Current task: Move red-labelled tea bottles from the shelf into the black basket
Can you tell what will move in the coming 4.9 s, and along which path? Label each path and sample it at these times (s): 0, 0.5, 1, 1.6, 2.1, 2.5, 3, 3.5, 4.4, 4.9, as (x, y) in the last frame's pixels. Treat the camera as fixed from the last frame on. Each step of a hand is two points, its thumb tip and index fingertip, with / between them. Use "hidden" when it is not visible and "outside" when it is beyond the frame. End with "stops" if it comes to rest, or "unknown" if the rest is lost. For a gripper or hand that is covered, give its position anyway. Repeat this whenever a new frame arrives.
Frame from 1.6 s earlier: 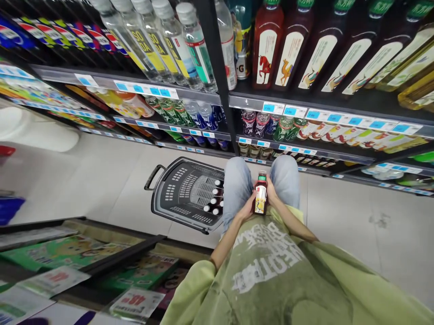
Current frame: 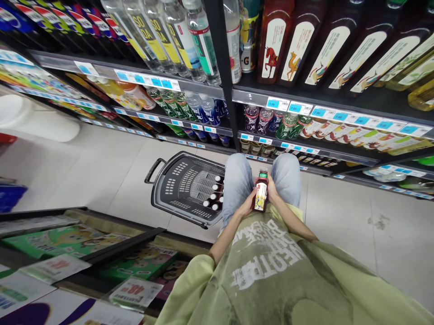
left hand: (256, 186)/(265, 190) (268, 198)/(265, 191) (268, 203)/(259, 186) (267, 201)/(260, 184) (258, 192)/(260, 185) (252, 184)/(261, 185) (251, 184)/(262, 184) (252, 183)/(262, 183) (258, 187)/(259, 183) (253, 185)/(258, 184)
right hand: (268, 171)/(258, 179) (268, 171)/(258, 179) (266, 170)/(258, 177) (265, 169)/(259, 175) (263, 173)/(254, 177) (262, 174)/(257, 176) (260, 175)/(256, 177) (260, 175)/(256, 177) (258, 178)/(260, 178) (260, 174)/(257, 175)

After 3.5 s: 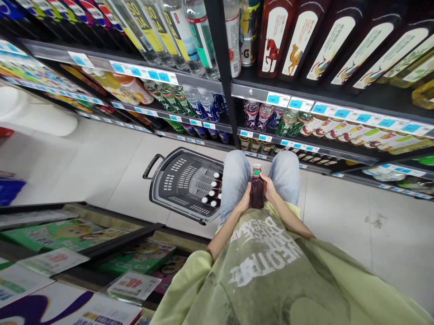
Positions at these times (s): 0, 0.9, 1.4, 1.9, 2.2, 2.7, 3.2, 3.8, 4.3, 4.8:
dark tea bottle with yellow picture label: (257, 189) (258, 192) (256, 192) (257, 191) (257, 191) (257, 191) (257, 191) (257, 193) (253, 195) (257, 199)
left hand: (251, 180)/(261, 181) (256, 184)/(258, 181) (251, 182)/(257, 182) (251, 181)/(257, 181) (251, 182)/(258, 181) (251, 182)/(258, 181) (252, 181)/(258, 181) (251, 181)/(259, 186) (247, 181)/(261, 190) (248, 185)/(251, 189)
right hand: (259, 172)/(255, 174) (256, 175)/(259, 175) (259, 172)/(255, 172) (259, 171)/(255, 172) (259, 171)/(255, 172) (259, 171)/(255, 172) (262, 172)/(255, 172) (256, 175)/(261, 177) (256, 176)/(250, 176) (254, 183)/(250, 182)

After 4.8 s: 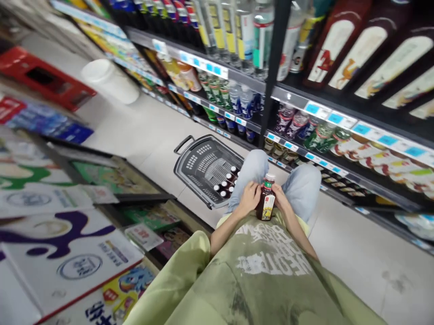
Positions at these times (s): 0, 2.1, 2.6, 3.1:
dark tea bottle with yellow picture label: (266, 200) (213, 185) (215, 184) (212, 181)
left hand: (262, 184)/(263, 189) (211, 183)/(210, 184) (215, 182)/(213, 184) (213, 179)/(211, 178)

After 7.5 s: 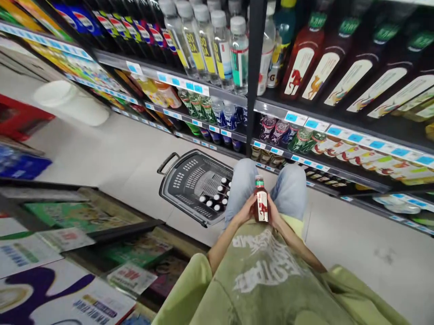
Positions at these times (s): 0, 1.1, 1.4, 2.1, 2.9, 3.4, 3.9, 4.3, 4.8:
red tea bottle with red horse label: (262, 201) (262, 200) (263, 201) (262, 201) (262, 200) (262, 201) (257, 207) (251, 211) (248, 209)
left hand: (258, 195)/(261, 193) (262, 199)/(262, 191) (263, 200)/(262, 192) (262, 198)/(262, 191) (263, 197)/(262, 191) (263, 198)/(262, 192) (255, 194)/(253, 186) (250, 191)/(246, 190) (240, 195)/(237, 196)
right hand: (265, 193)/(256, 197) (263, 194)/(258, 196) (264, 195)/(258, 197) (262, 195)/(258, 198) (267, 193)/(257, 196) (263, 195)/(258, 196) (256, 206)/(255, 198) (250, 215)/(248, 202) (250, 214)/(247, 202)

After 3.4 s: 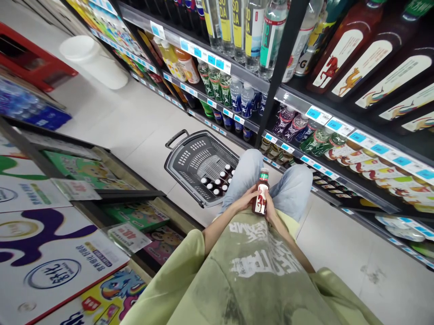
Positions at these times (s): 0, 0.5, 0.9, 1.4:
red tea bottle with red horse label: (261, 194) (255, 199) (249, 202) (246, 199)
left hand: (263, 192)/(263, 186) (256, 186)/(256, 178) (252, 182)/(248, 180) (241, 184)/(238, 185)
right hand: (264, 189)/(258, 189) (255, 198)/(255, 190) (247, 206)/(247, 192) (247, 204)/(247, 192)

